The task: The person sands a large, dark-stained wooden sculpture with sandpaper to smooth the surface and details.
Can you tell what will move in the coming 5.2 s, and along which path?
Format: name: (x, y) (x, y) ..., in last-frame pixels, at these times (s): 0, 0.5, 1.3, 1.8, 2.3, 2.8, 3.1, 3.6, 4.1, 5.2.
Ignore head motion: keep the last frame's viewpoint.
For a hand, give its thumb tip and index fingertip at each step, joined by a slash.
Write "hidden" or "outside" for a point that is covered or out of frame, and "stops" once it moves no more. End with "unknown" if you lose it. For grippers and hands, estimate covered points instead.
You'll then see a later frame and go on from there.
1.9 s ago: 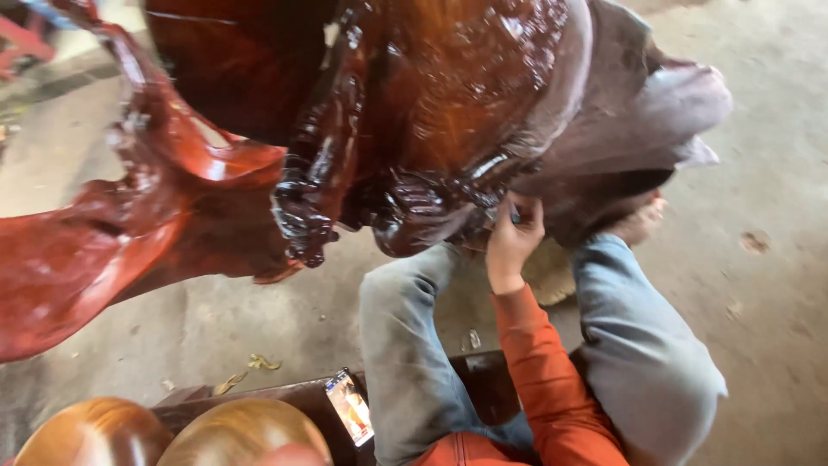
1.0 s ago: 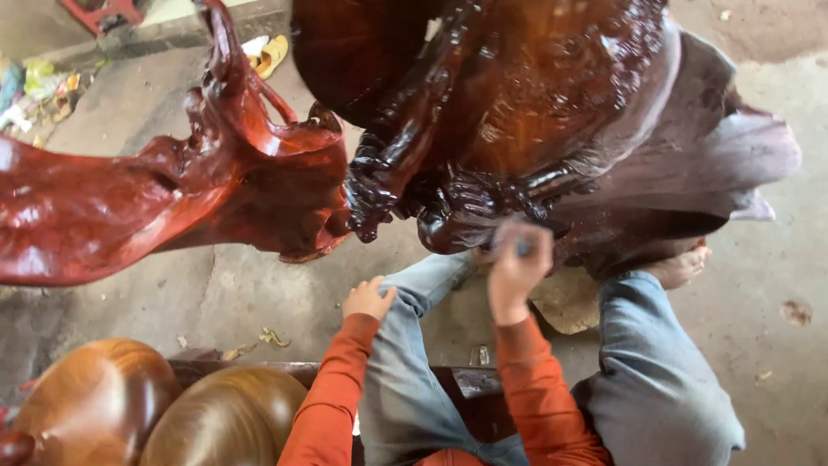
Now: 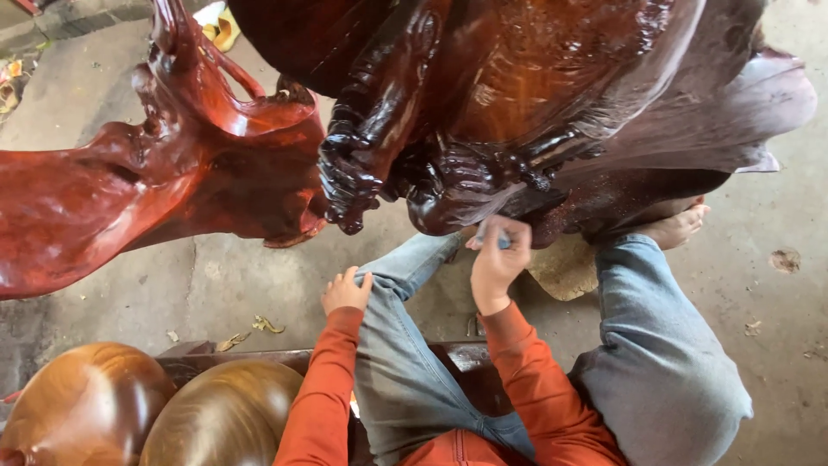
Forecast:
small folded sandpaper: (498, 237) (489, 244) (555, 238) (536, 215) (532, 227) (518, 236) (531, 237) (520, 234) (541, 230) (499, 249)
left hand: (369, 274)/(355, 270) (389, 276)/(372, 270) (391, 301)/(367, 288) (429, 305)/(421, 279) (397, 282)/(393, 269) (396, 280)/(392, 267) (393, 280)/(390, 268) stops
right hand: (494, 219)/(495, 223) (482, 226)/(481, 231) (556, 224)/(561, 226) (526, 199)/(529, 203) (522, 214)/(524, 216) (512, 218)/(509, 221) (527, 224)/(525, 226) (514, 218)/(514, 225) (528, 217)/(530, 219) (486, 232)/(488, 237)

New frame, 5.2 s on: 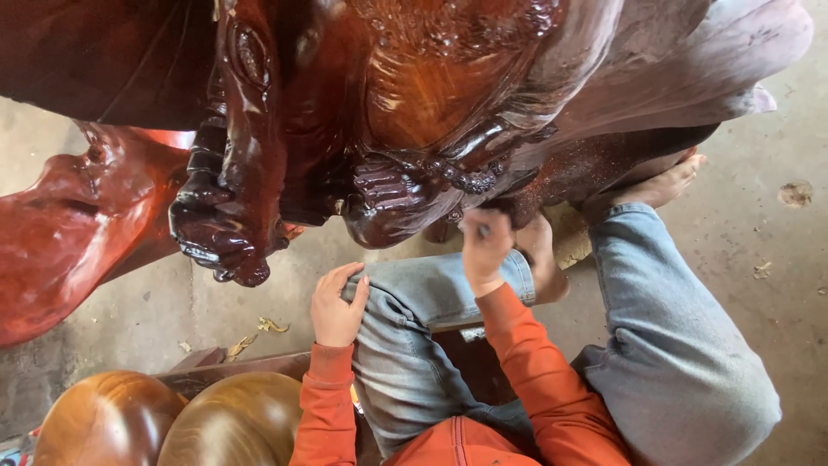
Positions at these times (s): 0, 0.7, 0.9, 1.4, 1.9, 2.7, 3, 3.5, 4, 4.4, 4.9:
small folded sandpaper: (481, 228) (499, 207) (515, 201) (494, 230) (528, 201) (527, 199) (532, 193) (534, 195) (510, 203) (498, 207) (519, 194)
left hand: (366, 278)/(364, 267) (370, 305)/(355, 286) (390, 312)/(375, 285) (429, 325)/(419, 300) (424, 326)/(415, 302) (426, 321)/(418, 298) stops
right hand: (466, 211)/(468, 217) (498, 196)/(499, 201) (512, 187)/(510, 193) (488, 215)/(490, 217) (527, 186)/(531, 190) (524, 176)/(528, 187) (532, 173)/(535, 179) (532, 178)/(536, 185) (498, 184)/(498, 189) (483, 198)/(486, 196) (509, 176)/(511, 180)

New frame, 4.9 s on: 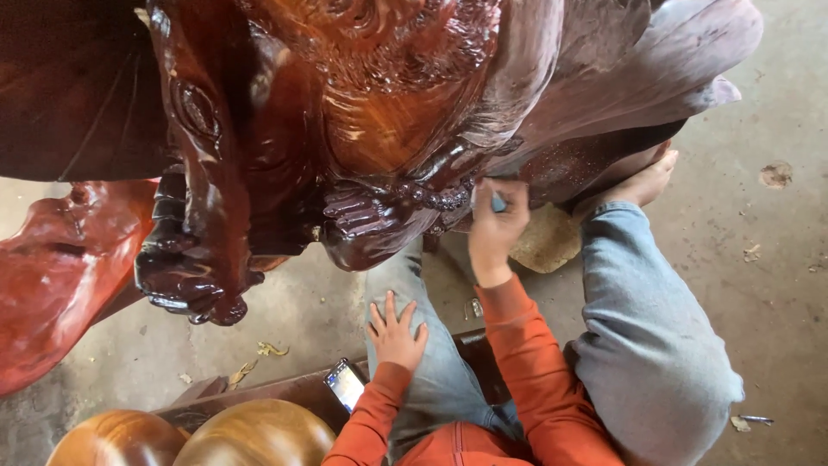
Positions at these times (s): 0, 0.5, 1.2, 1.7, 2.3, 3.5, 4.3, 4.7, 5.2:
small folded sandpaper: (493, 199) (498, 204) (499, 195) (505, 195) (484, 220) (479, 215) (507, 192) (506, 186) (458, 229)
right hand: (482, 182)/(483, 187) (486, 186)/(484, 190) (486, 177)/(489, 187) (493, 179)/(498, 189) (479, 203)/(482, 210) (488, 206)/(499, 201) (517, 186)/(514, 184) (516, 182)/(516, 179) (460, 221)/(458, 224)

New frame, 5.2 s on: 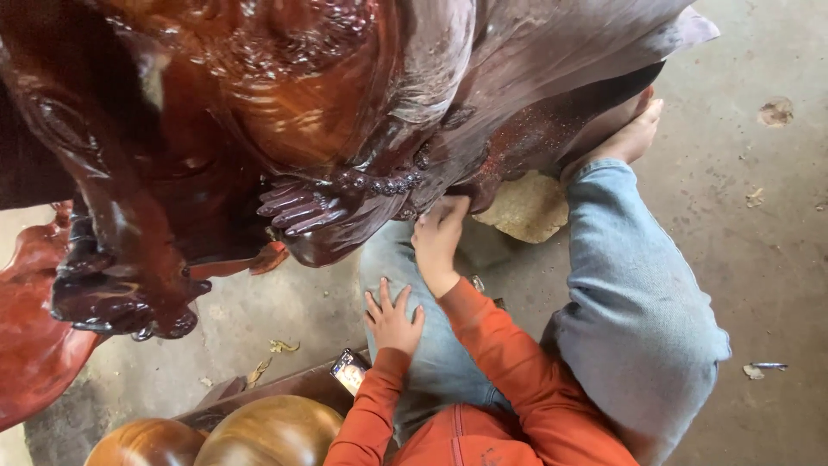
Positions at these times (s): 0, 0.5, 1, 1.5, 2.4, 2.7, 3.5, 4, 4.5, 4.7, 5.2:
small folded sandpaper: (439, 211) (445, 201) (478, 184) (433, 213) (442, 208) (454, 198) (460, 198) (432, 217) (444, 208) (450, 200) (437, 214)
right hand: (440, 203)/(438, 206) (470, 188)/(457, 193) (488, 172)/(490, 174) (439, 202)/(436, 202) (446, 203)/(446, 200) (439, 208)/(456, 191) (455, 194)/(461, 188) (436, 206)/(434, 206) (446, 198)/(447, 202) (455, 189)/(454, 193) (439, 198)/(438, 200)

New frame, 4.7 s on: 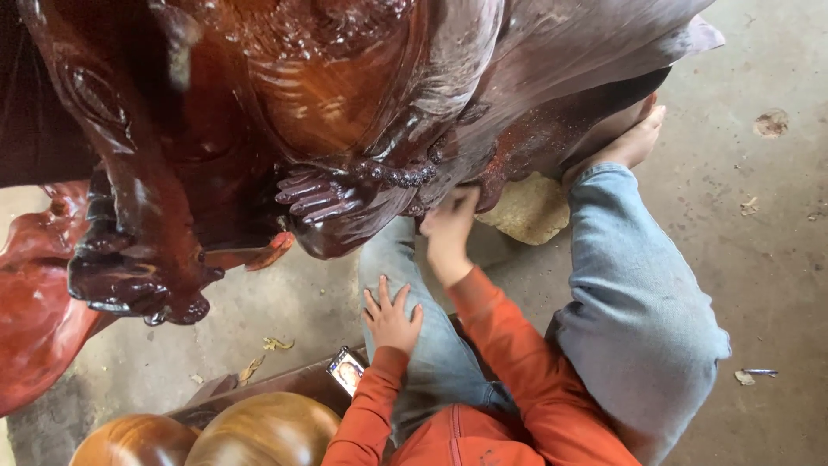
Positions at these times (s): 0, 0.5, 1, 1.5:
small folded sandpaper: (453, 202) (439, 215) (466, 199) (502, 172)
right hand: (458, 191)/(456, 194) (442, 199)/(440, 202) (492, 180)/(473, 192) (504, 165)/(508, 158)

